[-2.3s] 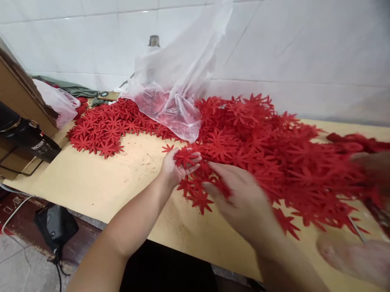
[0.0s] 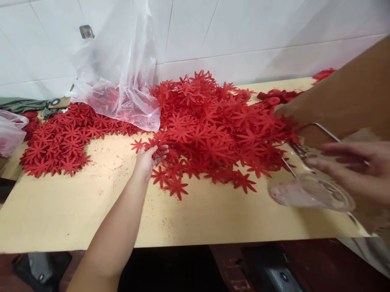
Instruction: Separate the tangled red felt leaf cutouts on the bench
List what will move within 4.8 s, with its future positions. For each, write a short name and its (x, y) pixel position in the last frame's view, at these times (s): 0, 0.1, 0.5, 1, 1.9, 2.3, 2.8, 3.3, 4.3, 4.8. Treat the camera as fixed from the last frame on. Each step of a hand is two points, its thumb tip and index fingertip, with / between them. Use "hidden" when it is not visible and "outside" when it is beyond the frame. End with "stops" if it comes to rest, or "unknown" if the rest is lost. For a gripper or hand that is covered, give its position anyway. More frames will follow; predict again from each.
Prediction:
small stack of red felt leaf cutouts: (158, 148) (159, 149) (157, 148) (161, 145) (161, 142) (163, 140) (158, 139) (150, 138) (162, 140) (164, 142)
left hand: (157, 146)/(162, 145) (157, 147)/(163, 146) (152, 142)/(161, 142) (157, 142)/(159, 143) (163, 146)/(158, 142) (163, 144)/(159, 140) (161, 142)/(157, 141) (154, 138)/(147, 140) (169, 142)/(163, 144) (170, 143)/(161, 142)

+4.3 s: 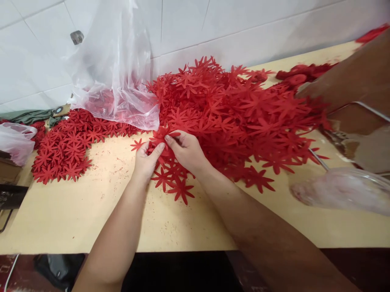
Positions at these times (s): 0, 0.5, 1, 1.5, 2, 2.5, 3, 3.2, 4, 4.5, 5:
small stack of red felt leaf cutouts: (160, 140) (162, 142) (159, 143) (157, 140) (148, 141) (157, 142) (156, 142) (157, 141) (154, 143) (152, 145) (149, 147)
left hand: (166, 143)/(161, 144) (167, 143)/(159, 143) (158, 146)/(154, 143) (161, 141)/(155, 146) (154, 139)/(149, 141) (163, 142)/(157, 143) (165, 143)/(156, 148) (166, 144)/(158, 149) (160, 144)/(153, 142) stops
right hand: (162, 137)/(164, 143) (177, 124)/(180, 129) (169, 128)/(177, 135) (157, 141)/(166, 144) (183, 122)/(186, 119) (160, 142)/(164, 143) (156, 142)/(165, 140) (161, 140)/(165, 141) (152, 148)/(159, 145) (157, 144)/(161, 144) (193, 117)/(198, 121)

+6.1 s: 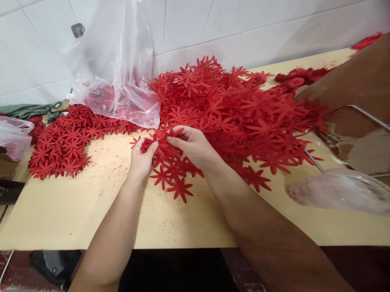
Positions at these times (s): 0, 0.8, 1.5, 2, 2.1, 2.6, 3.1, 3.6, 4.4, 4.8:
left hand: (163, 140)/(154, 143) (170, 143)/(162, 144) (167, 143)/(161, 143) (157, 136)/(160, 140) (157, 137)/(162, 140) (166, 142)/(161, 144) (166, 141)/(160, 138) (155, 136)/(148, 142) (155, 137)/(151, 143) (160, 138)/(156, 146)
right hand: (164, 138)/(170, 135) (176, 128)/(171, 127) (185, 124)/(189, 122) (159, 142)/(160, 135) (158, 145)/(158, 141) (167, 134)/(168, 134) (166, 130)/(181, 138) (173, 127)/(180, 134) (181, 122)/(184, 135) (173, 133)/(173, 119)

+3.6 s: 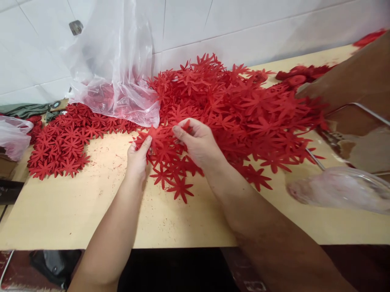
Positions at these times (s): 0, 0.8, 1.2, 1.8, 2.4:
small stack of red felt leaf cutouts: (147, 141) (146, 142) (150, 143) (155, 142) (156, 141)
left hand: (155, 135)/(148, 141) (155, 135)/(150, 142) (160, 137)/(155, 145) (167, 140)/(162, 145) (165, 138)/(159, 155)
right hand: (173, 125)/(180, 132) (181, 121)/(184, 134) (173, 131)/(173, 118) (182, 123)/(180, 120) (156, 143)/(159, 142)

